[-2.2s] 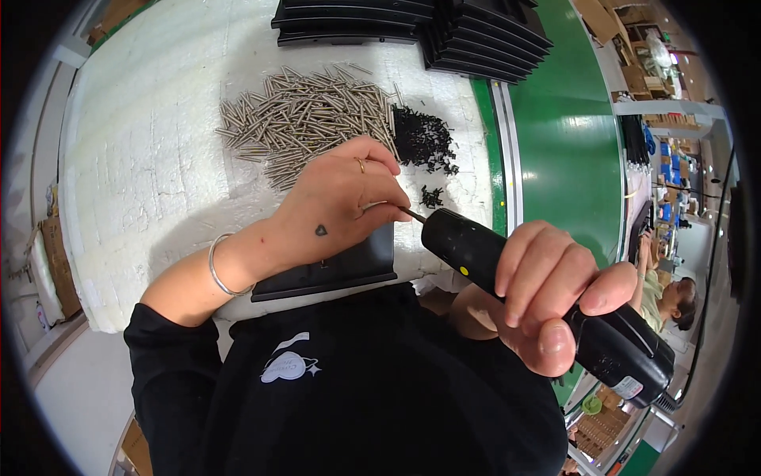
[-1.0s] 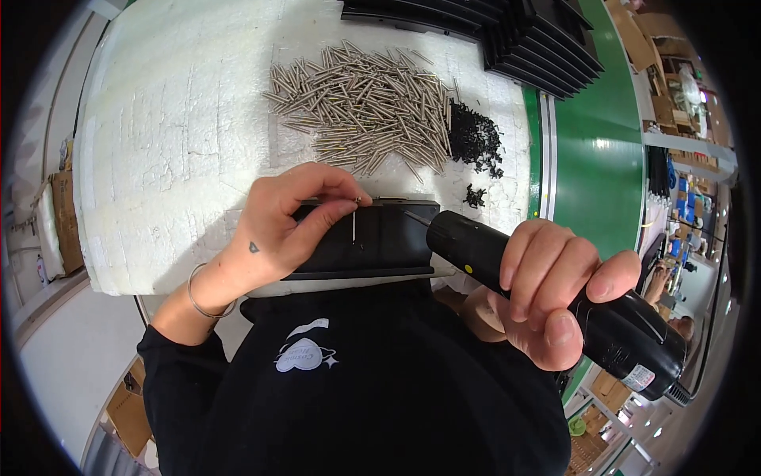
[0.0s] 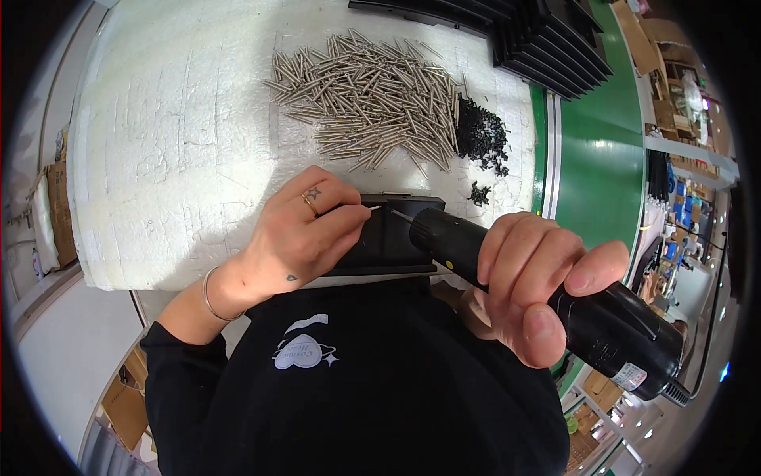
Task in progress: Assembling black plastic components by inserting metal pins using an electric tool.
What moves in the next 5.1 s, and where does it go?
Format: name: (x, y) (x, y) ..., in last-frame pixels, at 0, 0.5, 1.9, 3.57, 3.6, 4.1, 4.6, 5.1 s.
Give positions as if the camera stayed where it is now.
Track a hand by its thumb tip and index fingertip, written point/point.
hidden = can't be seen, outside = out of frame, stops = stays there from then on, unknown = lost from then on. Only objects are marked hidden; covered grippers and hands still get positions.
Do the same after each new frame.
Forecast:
black electric screwdriver: (549, 294) (528, 285) (606, 216) (594, 220) (594, 218) (613, 265) (606, 294) (602, 271)
black plastic panel: (375, 236) (375, 236) (338, 285) hidden hidden hidden hidden hidden
thin metal spring pin: (372, 208) (374, 207) (329, 268) hidden hidden hidden hidden hidden
left hand: (350, 228)/(362, 212) (352, 223)/(360, 212) (300, 319)/(320, 261) (423, 177)/(434, 171) (424, 177)/(435, 170) (459, 192)/(468, 180) (442, 202)/(452, 194) (396, 197)/(390, 195)
right hand: (514, 316)/(584, 280) (485, 302)/(554, 268) (601, 191)/(619, 165) (571, 199)/(601, 174) (573, 195)/(600, 166) (629, 280)/(662, 244) (604, 317)/(646, 291) (620, 292)/(661, 259)

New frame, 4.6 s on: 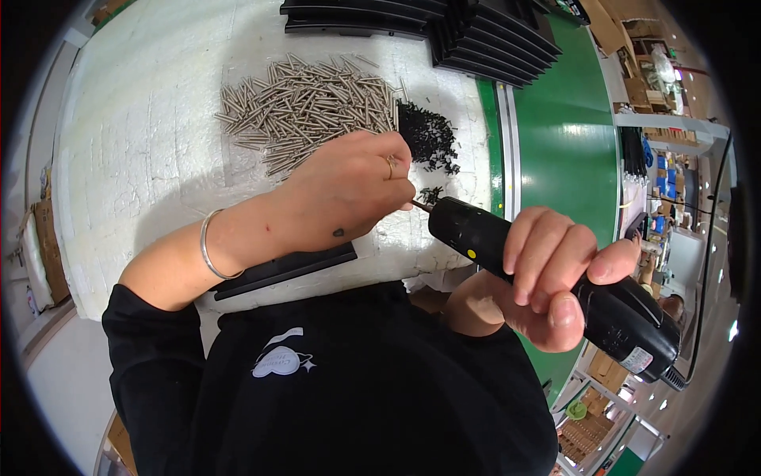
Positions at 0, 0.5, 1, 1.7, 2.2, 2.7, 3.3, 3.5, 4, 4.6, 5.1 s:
black electric screwdriver: (553, 277) (550, 254) (462, 283) (243, 292) (214, 294) (172, 318) (563, 197) (561, 181) (565, 218) (543, 283) (520, 253)
black plastic panel: (283, 267) (283, 267) (283, 267) (283, 267) (283, 267) (283, 267) (283, 242) (309, 278) (311, 259) stops
thin metal spring pin: hidden hidden (207, 210) (228, 229) (228, 231) (230, 234) hidden hidden hidden (287, 254) (287, 254)
left hand: (389, 208)/(395, 199) (347, 209)/(339, 208) (211, 218)/(206, 205) (226, 244)/(219, 241) (229, 246)/(220, 247) (238, 251)/(229, 248) (266, 287)/(258, 218) (291, 310)/(307, 251) (348, 242)/(360, 184) (373, 200)/(378, 187) (301, 207)/(292, 208)
right hand: (556, 303)/(601, 268) (576, 274)/(619, 230) (469, 325)/(553, 257) (247, 309)/(218, 254) (224, 312)/(189, 266) (172, 312)/(152, 289) (540, 169)/(568, 123) (536, 147)/(556, 120) (591, 220)/(618, 175) (546, 330)/(621, 281) (542, 279)/(595, 220)

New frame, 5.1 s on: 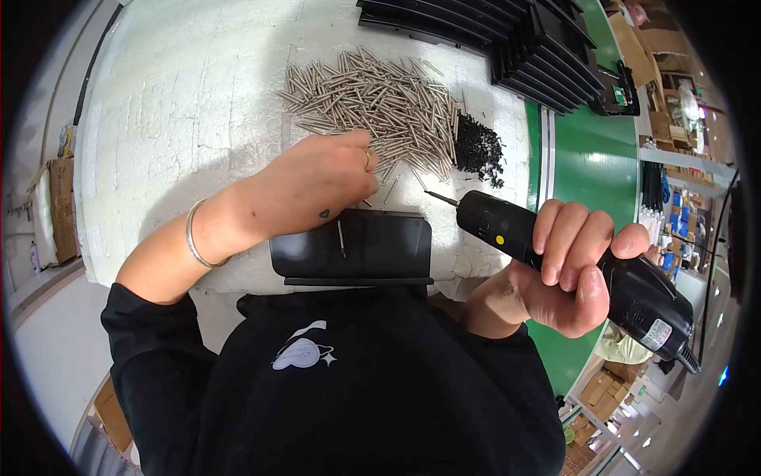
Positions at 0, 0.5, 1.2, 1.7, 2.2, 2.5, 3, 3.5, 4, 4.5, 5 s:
black electric screwdriver: (577, 262) (516, 308) (483, 307) (467, 317) (575, 256) (601, 247) (603, 243) (607, 292) (597, 256) (597, 243) (617, 283)
black plastic panel: (352, 248) (352, 248) (352, 248) (352, 248) (354, 239) (164, 123) (108, 142) stops
black plastic panel: hidden hidden hidden hidden hidden hidden hidden outside outside (363, 249) (359, 254)
thin metal spring pin: (341, 236) hidden hidden hidden hidden (157, 157) hidden hidden hidden hidden hidden
thin metal spring pin: hidden (355, 220) (357, 218) (360, 220) (233, 163) (161, 132) hidden hidden hidden hidden hidden
left hand: (357, 196)/(349, 195) (337, 234)/(343, 222) (342, 234)/(344, 222) (350, 239)/(346, 233) (358, 267)/(367, 205) (137, 147)/(161, 109) (255, 32)/outside outside outside (337, 280)/(361, 216) (477, 185)/(479, 167)
right hand: (591, 284)/(635, 242) (478, 347)/(538, 320) (432, 322)/(485, 300) (381, 308)/(424, 289) (611, 276)/(650, 231) (625, 253)/(644, 226) (600, 235)/(618, 207) (607, 280)/(626, 259) (591, 238)/(609, 215) (607, 236)/(624, 208) (632, 292)/(662, 267)

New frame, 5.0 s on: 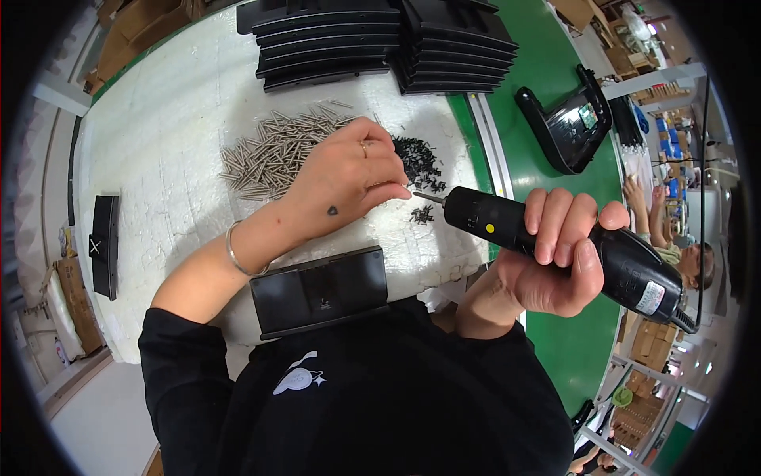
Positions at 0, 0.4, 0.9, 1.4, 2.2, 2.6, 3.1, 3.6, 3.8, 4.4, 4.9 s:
black electric screwdriver: (562, 245) (557, 240) (523, 243) (481, 275) (382, 315) (373, 311) (361, 320) (376, 317) (401, 315) (407, 328) (399, 341)
thin metal spring pin: hidden hidden hidden (304, 239) (304, 272) (305, 272) (305, 272) (302, 264) hidden hidden hidden
left hand: (405, 198)/(400, 182) (415, 204)/(402, 190) (340, 218)/(338, 206) (308, 246)/(306, 242) (297, 292)/(297, 279) (298, 292)/(300, 278) (302, 292)/(298, 287) (297, 293)/(298, 277) (303, 285)/(300, 265) (320, 286)/(316, 269) (321, 286)/(315, 271)
right hand: (585, 249)/(615, 206) (586, 259)/(618, 212) (539, 256)/(565, 207) (492, 301)/(540, 244) (370, 354)/(398, 308) (352, 339)/(377, 306) (344, 355)/(369, 320) (377, 359)/(407, 315) (415, 365)/(463, 312) (427, 389)/(477, 338) (406, 416)/(446, 369)

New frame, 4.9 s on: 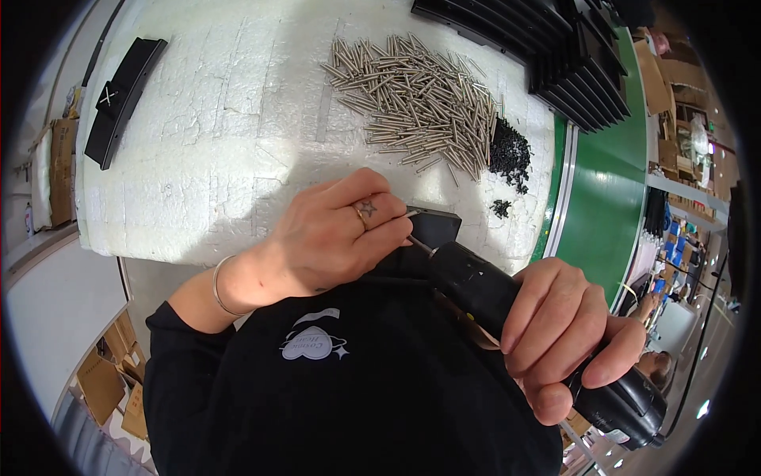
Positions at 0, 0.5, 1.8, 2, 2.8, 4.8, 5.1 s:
black electric screwdriver: (549, 338) (550, 327) (527, 305) (522, 305) (493, 326) (626, 292) (624, 294)
left hand: (393, 239)/(404, 221) (387, 239)/(399, 216) (361, 232)/(372, 215) (363, 230)/(372, 216) (371, 236)/(376, 228) (510, 198)/(520, 196) (512, 210)/(514, 202)
right hand: (533, 411)/(597, 370) (521, 404)/(584, 364) (487, 335)/(547, 308) (476, 342)/(541, 308) (415, 331)/(477, 309) (649, 326)/(662, 295) (647, 331)/(665, 308)

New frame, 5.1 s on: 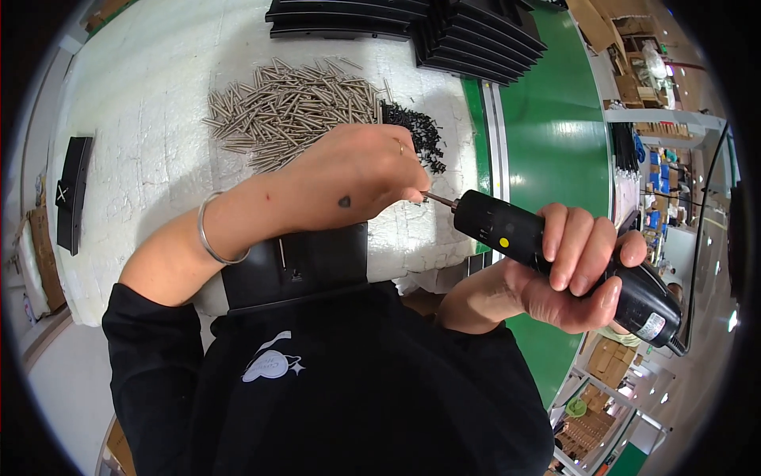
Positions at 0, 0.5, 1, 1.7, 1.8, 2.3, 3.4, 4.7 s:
black electric screwdriver: (567, 258) (564, 257) (506, 294) (408, 312) (402, 311) (347, 334) (384, 321) (402, 326)
thin metal spring pin: hidden hidden (309, 203) (298, 238) (299, 238) (300, 241) hidden hidden
left hand: (415, 197)/(415, 188) (343, 181)/(352, 175) (295, 218)/(305, 208) (287, 252)/(286, 242) (287, 252)/(286, 241) (292, 256)/(287, 255) (283, 253)/(283, 242) (281, 252)/(278, 233)
right hand: (613, 298)/(634, 261) (606, 287)/(638, 245) (540, 354)/(585, 292) (399, 375)/(457, 306) (393, 368)/(448, 301) (309, 382)/(341, 351) (371, 389)/(437, 348) (403, 399)/(469, 367)

